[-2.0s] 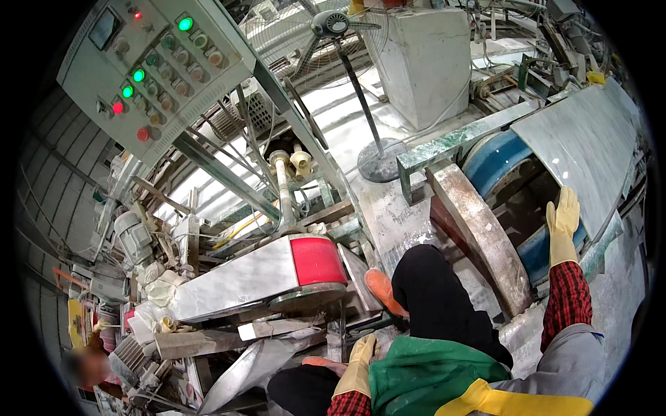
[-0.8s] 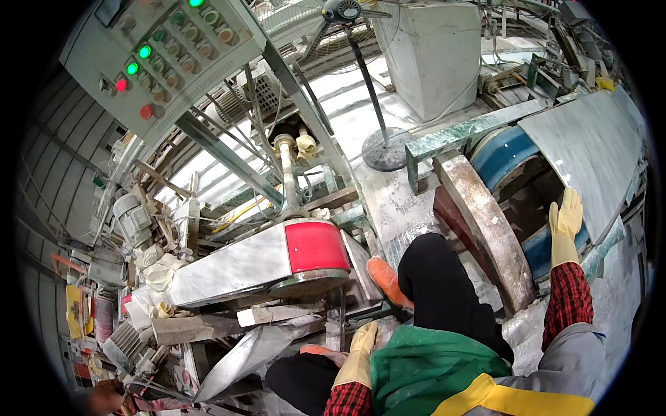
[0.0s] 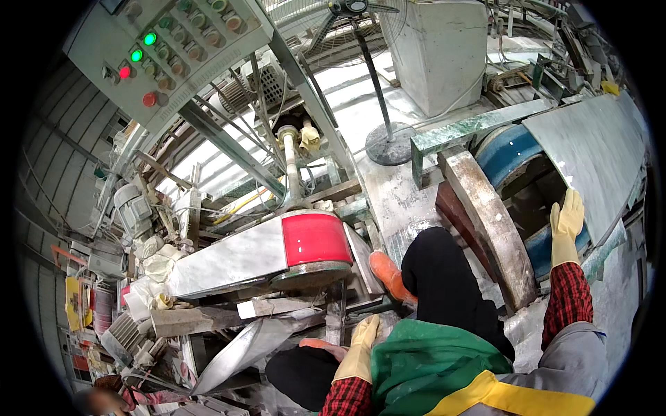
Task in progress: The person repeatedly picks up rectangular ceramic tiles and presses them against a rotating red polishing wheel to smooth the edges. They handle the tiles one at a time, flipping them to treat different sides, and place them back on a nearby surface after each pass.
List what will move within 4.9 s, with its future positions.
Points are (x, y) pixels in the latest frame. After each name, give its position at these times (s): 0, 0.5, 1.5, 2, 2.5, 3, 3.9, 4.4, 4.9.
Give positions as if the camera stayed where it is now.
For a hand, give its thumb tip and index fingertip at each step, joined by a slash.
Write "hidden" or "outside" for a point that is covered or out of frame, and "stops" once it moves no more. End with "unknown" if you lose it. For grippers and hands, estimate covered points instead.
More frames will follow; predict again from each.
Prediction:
white marble-patterned rectangular tile: (570, 172) (570, 172) (570, 172) (570, 172) (570, 172) (570, 172) (563, 161) (561, 164) (463, 166)
left hand: (377, 315)/(382, 320) (378, 314)/(382, 320) (378, 313)/(382, 320) (379, 313)/(383, 319) (379, 313)/(382, 319) (375, 318)/(381, 323) (368, 321)/(373, 329) (340, 314)/(345, 316) (362, 233)/(360, 218)
right hand: (559, 204)/(570, 188) (559, 205)/(568, 191) (557, 206)/(565, 194) (556, 208)/(564, 195) (555, 209)/(564, 196) (562, 191)/(574, 165) (574, 171)/(576, 170) (577, 174)/(580, 170) (504, 187)/(504, 175)

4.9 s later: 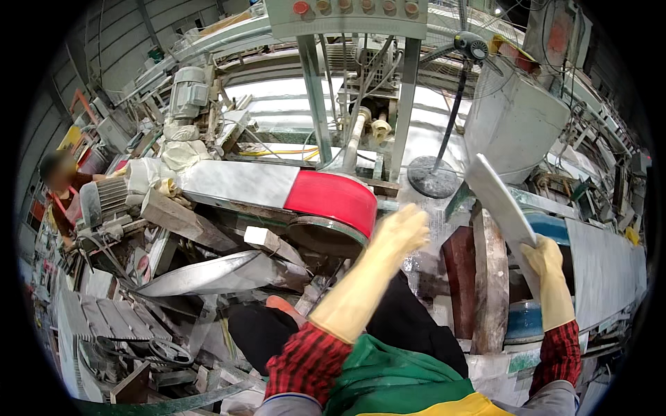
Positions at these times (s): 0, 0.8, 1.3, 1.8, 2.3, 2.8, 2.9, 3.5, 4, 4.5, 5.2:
white marble-patterned rectangular tile: (506, 215) (373, 202) (363, 199) (359, 200) (355, 195) (354, 199) (353, 199) (348, 194) (343, 190) stops
left hand: (420, 217)/(413, 208) (348, 204)/(360, 196) (337, 202)/(356, 193) (298, 232)/(315, 231) (299, 230)/(312, 231) (299, 231)/(310, 232) (301, 231)/(312, 231) (306, 235)/(314, 235) (311, 232)/(320, 231) (308, 233)/(321, 232) (314, 233)/(322, 232)
right hand: (525, 247)/(528, 240) (471, 212)/(463, 215) (446, 210)/(444, 206) (433, 208)/(433, 203) (429, 201)/(431, 200) (422, 208)/(422, 205) (422, 207)/(422, 205) (421, 205)/(423, 206) (427, 200)/(425, 201) (426, 201)/(421, 201) (413, 203)/(413, 200)

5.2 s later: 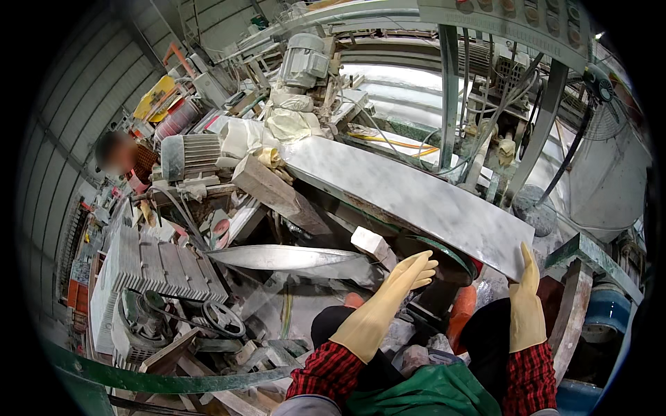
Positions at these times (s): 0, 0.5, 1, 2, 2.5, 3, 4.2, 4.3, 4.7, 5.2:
white marble-patterned rectangular tile: (459, 213) (456, 215) (449, 215) (443, 214) (437, 211) (433, 210) (422, 201) stops
right hand: (525, 247)/(523, 241) (519, 245)/(519, 243) (515, 243)/(514, 237) (512, 245)/(506, 235) (508, 240)/(502, 231) (503, 243)/(504, 231) (495, 246)/(501, 232) (495, 247)/(499, 232) (481, 253)/(488, 235) (476, 252)/(485, 231)

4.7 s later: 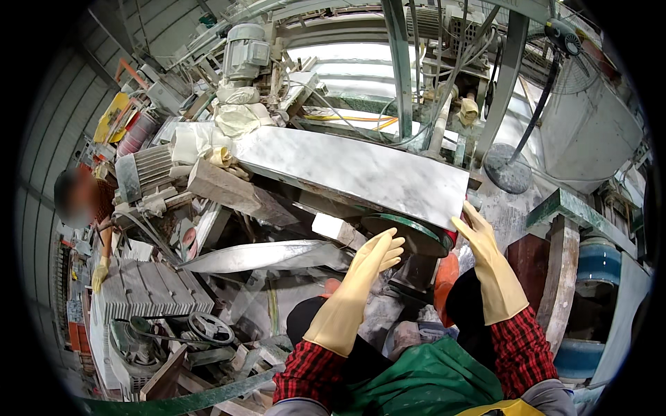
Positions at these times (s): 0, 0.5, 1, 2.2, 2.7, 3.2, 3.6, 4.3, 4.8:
left hand: (387, 234)/(394, 231) (388, 234)/(395, 231) (385, 234)/(392, 231) (380, 236)/(383, 235) (383, 284)/(384, 288) (392, 283)/(393, 287) (390, 257)/(387, 260) (390, 251)/(389, 252) (389, 252)/(388, 252)
right hand: (454, 221)/(460, 201) (448, 221)/(456, 197) (446, 224)/(450, 201) (505, 207)/(510, 192) (603, 324)/(619, 319) (612, 321)/(614, 321) (608, 329)/(610, 323) (617, 323)/(623, 325) (617, 323)/(623, 326)

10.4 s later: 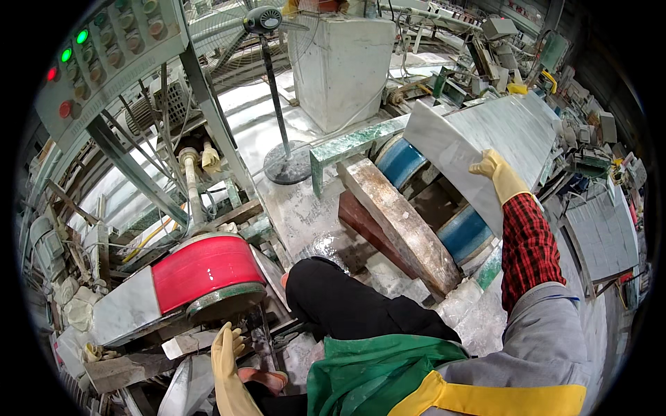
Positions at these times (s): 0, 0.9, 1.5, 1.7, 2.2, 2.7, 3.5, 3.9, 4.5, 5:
white marble-patterned rectangular tile: (455, 160) (453, 163) (454, 165) (423, 171) (196, 288) (167, 296) (202, 266) stops
left hand: (226, 328)/(229, 324) (223, 330)/(226, 325) (230, 328)/(232, 320) (224, 318)/(229, 307) (192, 295)/(199, 270) (164, 309)/(166, 291) (179, 291)/(186, 270) (188, 299)/(193, 287) (213, 332)/(222, 320) (211, 332)/(220, 321)
right hand: (472, 170)/(481, 162) (467, 172)/(474, 165) (472, 169)/(472, 168) (448, 176)/(450, 172) (231, 265)/(212, 266) (213, 220)/(205, 184) (269, 208)/(272, 208) (262, 211)/(266, 211) (256, 216)/(263, 213) (247, 219)/(253, 216)

